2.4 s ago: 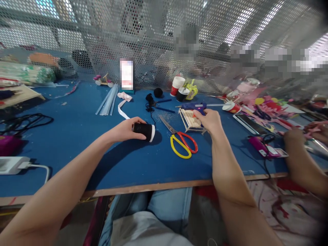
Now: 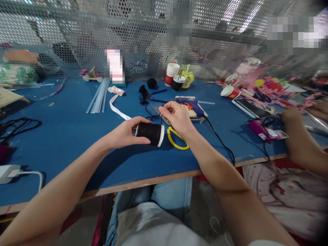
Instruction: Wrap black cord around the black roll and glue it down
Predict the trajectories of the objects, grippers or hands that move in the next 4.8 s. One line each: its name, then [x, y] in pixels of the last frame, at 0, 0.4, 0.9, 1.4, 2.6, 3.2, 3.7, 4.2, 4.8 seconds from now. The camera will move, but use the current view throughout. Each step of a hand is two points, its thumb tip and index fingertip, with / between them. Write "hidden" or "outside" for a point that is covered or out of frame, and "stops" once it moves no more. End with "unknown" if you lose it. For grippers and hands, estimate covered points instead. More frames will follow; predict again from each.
black yarn-wrapped roll with white rim: [151, 133] [150, 130] [149, 127] [149, 127] [148, 128] [144, 121] [144, 125] [151, 135] [146, 133]
left hand: [150, 141]/[152, 125] [150, 140]/[150, 121] [151, 137]/[150, 119] [148, 135]/[149, 118] [147, 137]/[149, 119] [146, 130]/[143, 113] [146, 132]/[146, 112] [151, 145]/[156, 117] [145, 138]/[150, 112]
right hand: [160, 107]/[163, 112] [157, 111]/[161, 115] [157, 112]/[160, 116] [157, 111]/[160, 116] [155, 113]/[158, 118] [155, 117]/[155, 121] [162, 107]/[156, 111] [165, 100]/[154, 114] [167, 100]/[151, 113]

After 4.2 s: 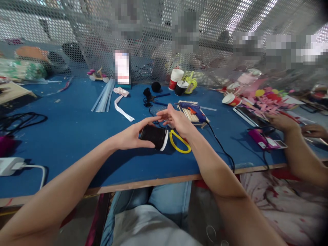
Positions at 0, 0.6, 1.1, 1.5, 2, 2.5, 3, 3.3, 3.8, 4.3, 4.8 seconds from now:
black yarn-wrapped roll with white rim: [155, 137] [151, 134] [155, 143] [144, 130] [142, 127] [147, 130] [147, 130] [146, 129] [142, 126] stops
blue hot glue gun: [195, 111] [195, 111] [195, 111] [195, 111] [195, 111] [193, 107] [193, 106] [195, 100] [177, 106] [178, 119] [176, 123]
left hand: [155, 146]/[161, 119] [150, 138]/[155, 114] [154, 150]/[161, 134] [145, 137]/[149, 121] [145, 133]/[145, 120] [148, 137]/[148, 122] [149, 136]/[148, 123] [148, 136]/[147, 123] [144, 133]/[144, 120] [144, 131]/[143, 119] [145, 130]/[142, 122]
right hand: [171, 104]/[158, 116] [172, 103]/[156, 115] [160, 108]/[152, 114] [168, 109]/[168, 111] [192, 109]/[194, 104] [195, 115]/[196, 115] [195, 115]/[195, 114] [191, 114]/[192, 110] [173, 120]/[170, 121] [171, 128]/[172, 131] [171, 131]/[178, 138]

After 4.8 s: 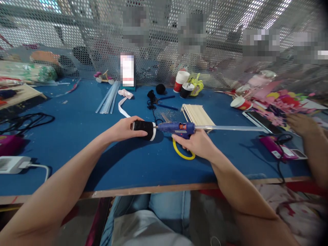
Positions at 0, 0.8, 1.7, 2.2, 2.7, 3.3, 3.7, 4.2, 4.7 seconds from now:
right hand: [174, 136]/[182, 144] [176, 140]/[175, 138] [178, 138]/[174, 137] [176, 135]/[177, 136] [176, 136]/[175, 138] [176, 137]/[175, 140] [179, 138]/[174, 139] [175, 142]/[176, 141] [177, 140]/[175, 139]

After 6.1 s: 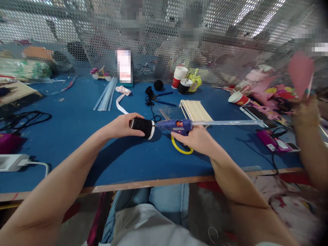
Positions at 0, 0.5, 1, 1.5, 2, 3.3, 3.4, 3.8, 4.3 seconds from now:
black yarn-wrapped roll with white rim: [143, 127] [142, 126] [143, 126] [145, 125] [155, 133] [153, 136] [153, 136] [155, 137] [156, 135]
blue hot glue gun: [176, 126] [175, 131] [210, 93] [195, 106] [199, 110] stops
left hand: [144, 135]/[144, 121] [144, 133]/[144, 121] [144, 133]/[145, 119] [146, 135]/[148, 117] [152, 147]/[155, 108] [154, 142]/[153, 129] [154, 144]/[154, 130] [153, 148]/[156, 128] [154, 148]/[157, 124]
right hand: [174, 133]/[175, 134] [174, 139]/[174, 140] [203, 99]/[202, 105] [195, 106]/[202, 107] [165, 106]/[152, 126] [172, 110]/[173, 113] [170, 111]/[172, 114] [166, 115]/[168, 117] [166, 117]/[168, 120]

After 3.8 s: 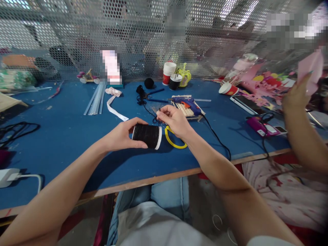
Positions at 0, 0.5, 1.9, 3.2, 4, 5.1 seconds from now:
black yarn-wrapped roll with white rim: [147, 135] [148, 133] [142, 121] [146, 133] [148, 139] [140, 125]
blue hot glue gun: [189, 105] [189, 105] [189, 105] [189, 105] [189, 105] [190, 96]
left hand: [146, 147]/[148, 127] [147, 146]/[149, 123] [145, 132]/[140, 113] [149, 137]/[146, 112] [151, 146]/[156, 128] [143, 127]/[141, 118]
right hand: [156, 112]/[159, 115] [156, 115]/[159, 117] [158, 111]/[156, 122] [163, 105]/[151, 116] [164, 100]/[143, 116] [191, 105]/[194, 99]

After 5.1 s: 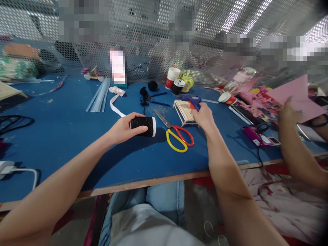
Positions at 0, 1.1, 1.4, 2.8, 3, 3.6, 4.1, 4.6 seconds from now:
black yarn-wrapped roll with white rim: [143, 126] [138, 126] [138, 126] [138, 128] stops
blue hot glue gun: [192, 102] [172, 121] [171, 124] [172, 125] [173, 126] [172, 123] stops
left hand: [147, 128]/[145, 119] [141, 122]/[138, 121] [142, 123]/[138, 121] [143, 126]/[140, 121] [142, 127]/[140, 121] [142, 132]/[141, 122] stops
right hand: [193, 110]/[196, 105] [168, 128]/[172, 131] [168, 131]/[172, 135] [169, 133]/[169, 132] [169, 133]/[169, 133] [169, 130]/[173, 133] [169, 129]/[175, 133] [168, 129]/[176, 133]

